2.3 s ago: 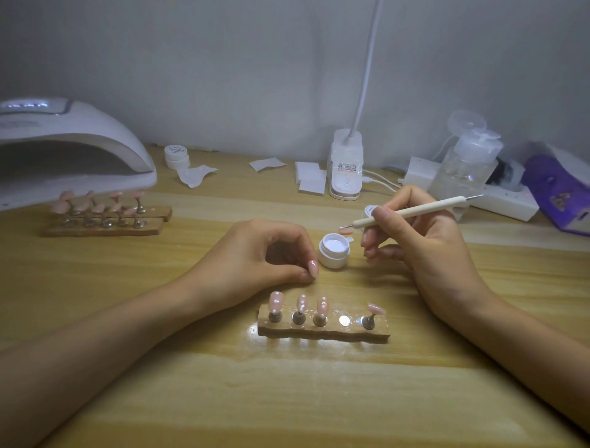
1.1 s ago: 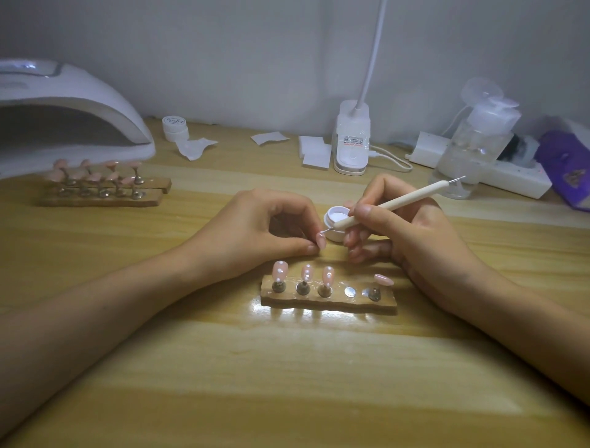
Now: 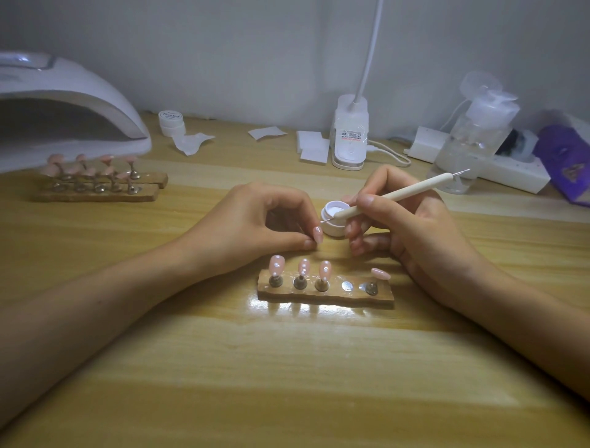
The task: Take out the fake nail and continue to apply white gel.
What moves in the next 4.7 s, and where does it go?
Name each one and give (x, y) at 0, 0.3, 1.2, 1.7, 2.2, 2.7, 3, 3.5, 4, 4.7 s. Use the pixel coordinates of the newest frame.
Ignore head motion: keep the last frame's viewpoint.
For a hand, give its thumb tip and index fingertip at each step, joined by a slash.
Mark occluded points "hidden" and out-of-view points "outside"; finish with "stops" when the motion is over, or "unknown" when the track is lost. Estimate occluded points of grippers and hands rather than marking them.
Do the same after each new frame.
white double-ended dotting tool: (394, 197) (398, 196) (388, 203) (388, 201) (392, 201) (387, 205) (387, 205) (398, 199) (401, 187) (425, 176)
right hand: (353, 198)/(366, 210) (353, 195)/(369, 209) (345, 208)/(357, 218) (343, 208)/(356, 218) (349, 207)/(364, 218) (343, 213)/(359, 224) (344, 213)/(358, 223) (355, 202)/(371, 216) (361, 184)/(378, 199) (382, 166)/(392, 181)

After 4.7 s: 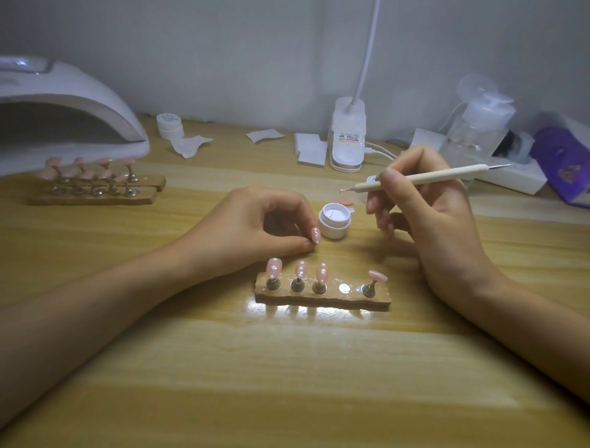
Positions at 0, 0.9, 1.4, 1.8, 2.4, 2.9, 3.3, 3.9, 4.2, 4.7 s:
white double-ended dotting tool: (421, 178) (412, 188) (390, 204) (388, 206) (401, 197) (395, 200) (389, 203) (395, 199) (399, 194) (390, 204)
right hand: (379, 168)/(388, 184) (371, 180)/(383, 193) (349, 207)/(365, 219) (345, 210)/(361, 222) (357, 197)/(375, 211) (355, 198)/(371, 210) (346, 204)/(362, 216) (351, 200)/(367, 212) (357, 192)/(372, 203) (349, 208)/(366, 221)

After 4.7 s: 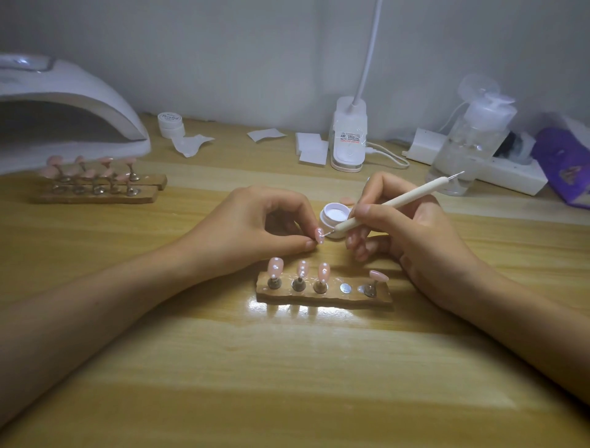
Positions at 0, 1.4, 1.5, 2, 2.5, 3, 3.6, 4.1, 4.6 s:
white double-ended dotting tool: (392, 204) (396, 203) (399, 202) (414, 186) (416, 182) (416, 182) (417, 181) (418, 181) (426, 176)
pink fake nail on metal stand: (319, 236) (320, 236) (319, 236) (317, 239) (343, 208) (363, 293) (347, 273) stops
pink fake nail on metal stand: (378, 277) (378, 277) (378, 277) (378, 277) (378, 277) (378, 277) (378, 277) (346, 222) (312, 166)
left hand: (314, 247)/(318, 242) (315, 247)/(319, 241) (315, 247)/(319, 241) (315, 252)/(317, 244) (357, 227)/(353, 214) (365, 297)/(363, 289) (364, 283)/(351, 264) (376, 290)/(371, 286) (338, 174)/(326, 172)
right hand: (351, 208)/(368, 220) (353, 208)/(370, 219) (355, 206)/(373, 216) (379, 184)/(398, 197) (386, 176)/(402, 188) (381, 175)/(402, 189) (379, 176)/(399, 187) (390, 174)/(397, 187) (388, 168)/(404, 181)

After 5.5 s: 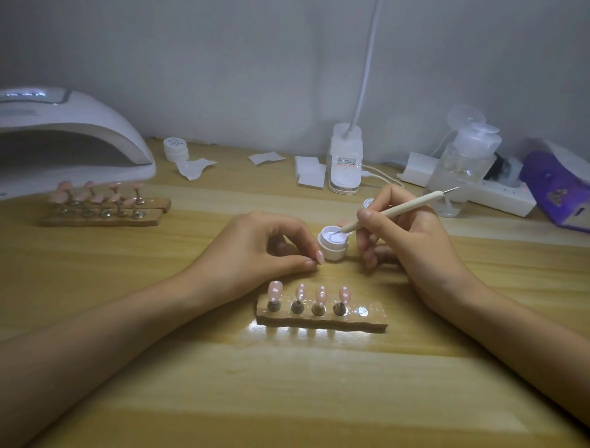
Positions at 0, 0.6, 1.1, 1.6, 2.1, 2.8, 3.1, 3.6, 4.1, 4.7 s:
white double-ended dotting tool: (392, 212) (413, 203) (410, 204) (408, 205) (387, 216) (386, 215) (398, 208) (406, 203) (406, 203) (397, 214)
right hand: (356, 209)/(372, 221) (377, 195)/(382, 208) (375, 194)/(380, 209) (376, 196)/(381, 213) (352, 215)/(366, 227) (351, 217)/(365, 227) (366, 203)/(379, 218) (382, 190)/(392, 211) (380, 191)/(391, 210) (366, 206)/(382, 222)

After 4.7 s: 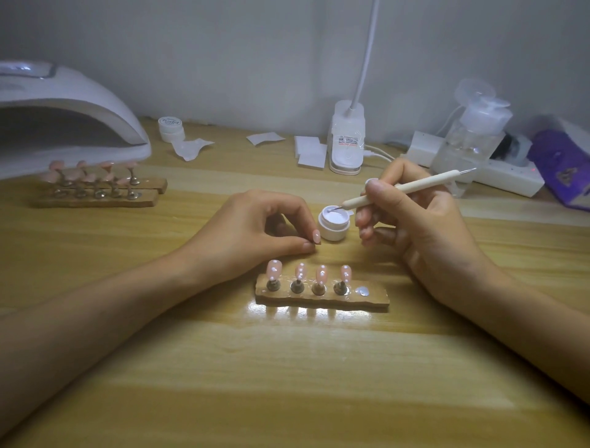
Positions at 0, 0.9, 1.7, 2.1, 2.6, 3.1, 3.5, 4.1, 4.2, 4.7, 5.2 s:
white double-ended dotting tool: (401, 189) (383, 202) (386, 201) (389, 199) (389, 199) (384, 204) (384, 205) (386, 203) (387, 203) (389, 201) (384, 206)
right hand: (368, 182)/(385, 198) (350, 202)/(366, 216) (352, 200)/(366, 212) (357, 194)/(370, 210) (355, 195)/(369, 210) (351, 204)/(364, 217) (349, 207)/(361, 218) (350, 203)/(366, 215) (346, 202)/(365, 214) (352, 198)/(368, 213) (347, 206)/(364, 219)

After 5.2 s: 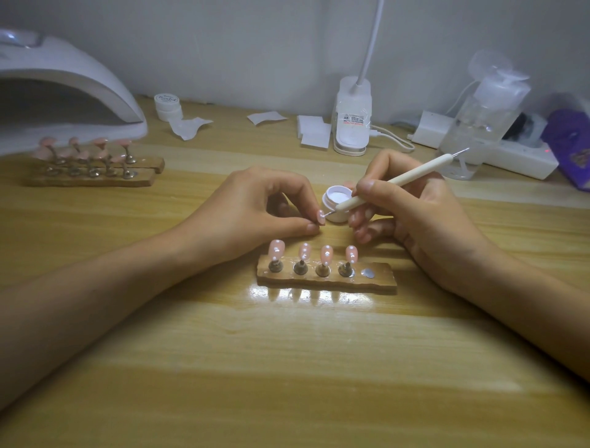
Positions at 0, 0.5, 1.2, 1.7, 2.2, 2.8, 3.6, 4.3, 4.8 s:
right hand: (354, 183)/(372, 197) (347, 187)/(366, 199) (354, 184)/(374, 198) (361, 174)/(381, 190) (351, 180)/(370, 195) (356, 179)/(372, 192) (357, 180)/(372, 194) (346, 186)/(365, 199) (360, 175)/(375, 190)

